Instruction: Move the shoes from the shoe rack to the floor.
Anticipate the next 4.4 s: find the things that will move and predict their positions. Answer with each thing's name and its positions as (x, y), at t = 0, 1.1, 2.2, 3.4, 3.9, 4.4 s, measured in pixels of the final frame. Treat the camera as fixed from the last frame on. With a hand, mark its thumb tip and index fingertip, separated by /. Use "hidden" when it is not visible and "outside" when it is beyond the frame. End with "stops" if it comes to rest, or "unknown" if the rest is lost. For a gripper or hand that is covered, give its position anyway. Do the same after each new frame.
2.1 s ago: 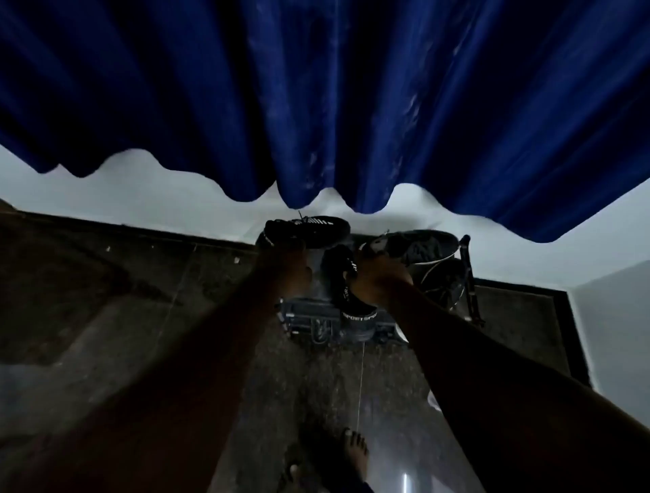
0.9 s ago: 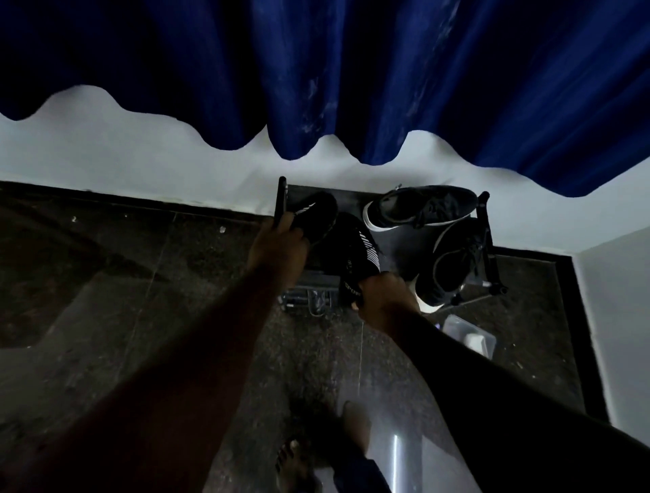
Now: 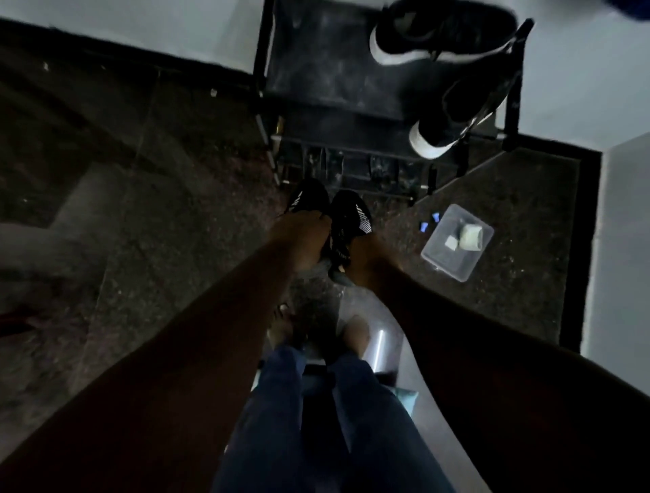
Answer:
black sport shoe with white stripes: (308, 201) (299, 229) (305, 217) stops
black sport shoe with white stripes: (349, 224) (326, 227) (334, 217) stops
black sneaker with white sole: (442, 33) (442, 33) (442, 33) (452, 35) (449, 47) (427, 188)
black sneaker with white sole: (462, 107) (462, 107) (462, 107) (467, 102) (478, 107) (467, 219)
left hand: (326, 255)/(323, 225) (303, 255)/(306, 252) (335, 224)/(339, 212) (402, 68)/(410, 51) (421, 101)/(428, 85) (413, 274)/(429, 255)
right hand: (339, 266)/(353, 255) (318, 260)/(324, 256) (344, 220)/(346, 209) (430, 122)/(440, 129) (450, 150)/(463, 155) (465, 282)/(467, 274)

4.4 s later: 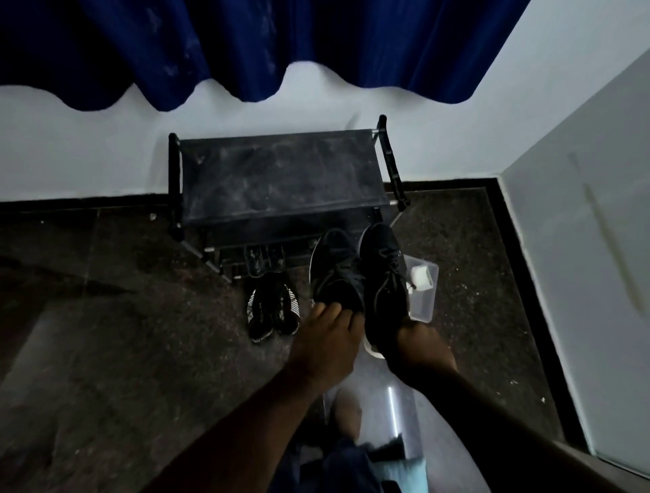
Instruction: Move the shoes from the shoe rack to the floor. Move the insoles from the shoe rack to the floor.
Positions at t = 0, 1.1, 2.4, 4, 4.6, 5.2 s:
black sneaker with white sole: (336, 269) (320, 294) (321, 309) stops
black sneaker with white sole: (384, 283) (347, 296) (347, 308) stops
dusty dark insole: (254, 260) (254, 260) (254, 260) (254, 266) (296, 348) (298, 377)
dusty dark insole: (275, 257) (275, 257) (275, 257) (272, 257) (328, 352) (320, 377)
left hand: (346, 353)/(353, 331) (328, 322)/(329, 315) (286, 303)/(284, 285) (256, 279)/(261, 282) (303, 361)/(304, 351) (306, 391)/(313, 381)
right hand: (392, 346)/(395, 335) (355, 328)/(357, 323) (302, 298)/(305, 289) (282, 271)/(281, 275) (340, 360)/(337, 363) (329, 392)/(326, 396)

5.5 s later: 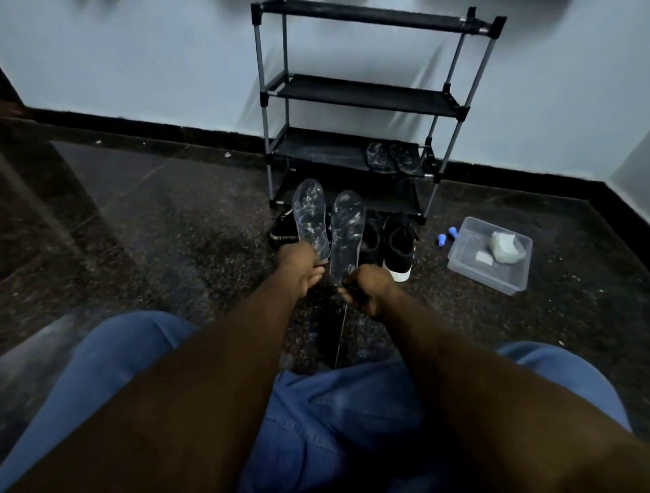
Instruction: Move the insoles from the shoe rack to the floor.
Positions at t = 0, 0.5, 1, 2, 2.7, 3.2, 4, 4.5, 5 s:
dusty dark insole: (311, 217) (301, 264) (298, 288) (284, 294) stops
dusty dark insole: (346, 234) (333, 275) (325, 295) (318, 307) stops
dusty dark insole: (379, 157) (379, 157) (379, 157) (379, 157) (379, 157) (379, 157) (382, 167) (374, 173) (380, 251)
dusty dark insole: (406, 159) (406, 159) (406, 159) (406, 159) (406, 159) (406, 159) (408, 161) (395, 169) (404, 253)
left hand: (310, 248)/(322, 250) (299, 302)/(307, 301) (289, 317)/(297, 320) (287, 326)/(260, 329) (329, 274)/(328, 275) (381, 199)/(383, 201) (384, 186)/(389, 188) (373, 190)/(372, 188) (374, 289)/(380, 281)
right hand: (348, 285)/(342, 277) (340, 322)/(338, 313) (328, 335)/(324, 327) (326, 334)/(324, 340) (342, 281)/(343, 289) (390, 208)/(388, 208) (412, 175)/(407, 179) (399, 185)/(398, 183) (395, 291)/(389, 284)

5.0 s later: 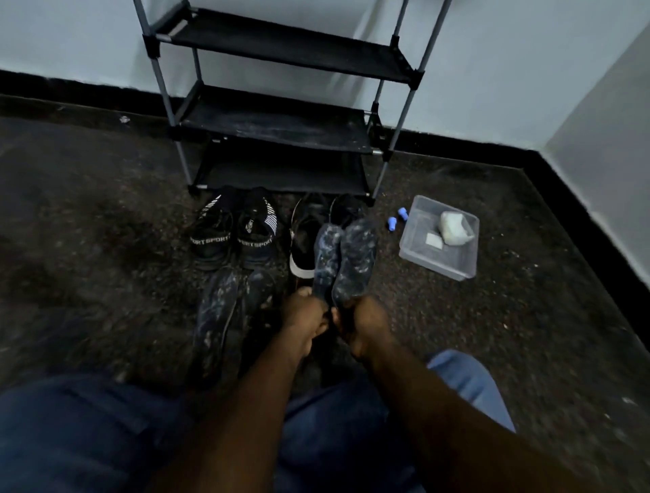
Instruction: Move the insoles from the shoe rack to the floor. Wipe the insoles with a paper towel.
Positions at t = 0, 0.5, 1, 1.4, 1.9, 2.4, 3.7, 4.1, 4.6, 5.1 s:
dusty dark insole: (327, 259) (321, 319) (320, 324) (319, 318) (321, 314) (323, 313) (332, 290) stops
dusty dark insole: (355, 259) (358, 297) (356, 326) (357, 316) (357, 313) (358, 312) (357, 289) stops
clear plastic container: (440, 238) (440, 238) (440, 238) (440, 238) (440, 238) (440, 238) (440, 238) (437, 238) (440, 263) (434, 306)
left hand: (323, 307)/(329, 297) (324, 362)/(333, 362) (315, 384)/(318, 369) (316, 374)/(310, 359) (324, 371)/(310, 352) (325, 371)/(321, 357) (359, 297)/(361, 299) (407, 266)/(406, 262) (413, 274)/(412, 260) (417, 301)/(414, 284)
right hand: (347, 306)/(341, 300) (345, 331)/(335, 338) (340, 358)/(333, 370) (347, 356)/(341, 365) (355, 352)/(361, 361) (348, 350)/(365, 358) (372, 294)/(370, 293) (416, 255)/(430, 243) (430, 276)/(439, 290) (465, 279)/(469, 281)

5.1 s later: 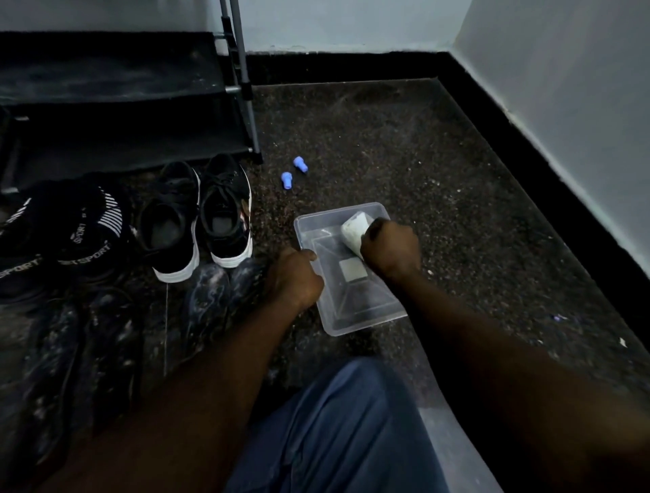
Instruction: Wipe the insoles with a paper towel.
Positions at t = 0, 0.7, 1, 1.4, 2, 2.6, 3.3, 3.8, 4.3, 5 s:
dusty dark insole: (49, 376) (49, 376) (49, 376) (49, 376) (49, 376) (69, 359) (107, 367) (84, 379) (115, 368) (150, 371)
white paper towel: (355, 226) (350, 230) (354, 232) (327, 231) (166, 320) (114, 350) (90, 330) (41, 331) (73, 288) (65, 280)
left hand: (317, 276)/(313, 255) (336, 248)/(339, 227) (332, 245)/(332, 227) (336, 244)/(326, 219) (158, 306)/(155, 311) (17, 332)/outside (36, 309)/(44, 297) outside/(26, 292) outside/(55, 273) (28, 270)/(123, 274)
right hand: (366, 235)/(374, 235) (359, 226)/(363, 224) (361, 228)/(368, 227) (327, 213)/(336, 217) (176, 286)/(185, 298) (117, 336)/(116, 325) (79, 327)/(89, 305) (20, 328)/(30, 312) (69, 267)/(82, 266) (72, 285)/(67, 277)

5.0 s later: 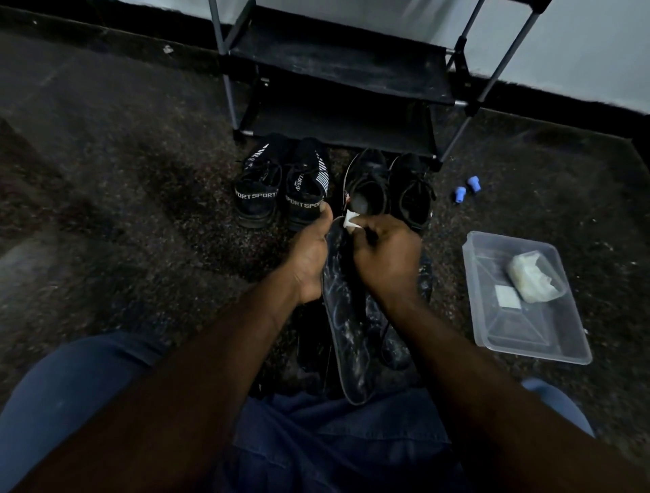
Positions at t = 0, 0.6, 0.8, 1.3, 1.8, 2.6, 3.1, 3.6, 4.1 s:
dusty dark insole: (346, 310) (355, 318) (353, 316) (353, 320) (351, 316) (343, 317) (345, 323) (346, 320) (352, 325)
white paper towel: (351, 221) (348, 225) (357, 221) (353, 230) (385, 219) (399, 254) (398, 261) (406, 257) (393, 248)
left hand: (324, 203)/(364, 229) (321, 199)/(374, 223) (319, 199)/(375, 224) (326, 203)/(380, 227) (324, 203)/(385, 232) (328, 207)/(368, 237) (346, 212)/(375, 240) (350, 211)/(376, 239) (338, 217)/(370, 248)
right hand: (356, 226)/(352, 218) (355, 238)/(345, 227) (373, 234)/(365, 217) (367, 240)/(357, 229) (399, 225)/(391, 220) (399, 257)/(409, 213) (395, 261)/(395, 241) (408, 251)/(411, 254) (398, 250)/(396, 238)

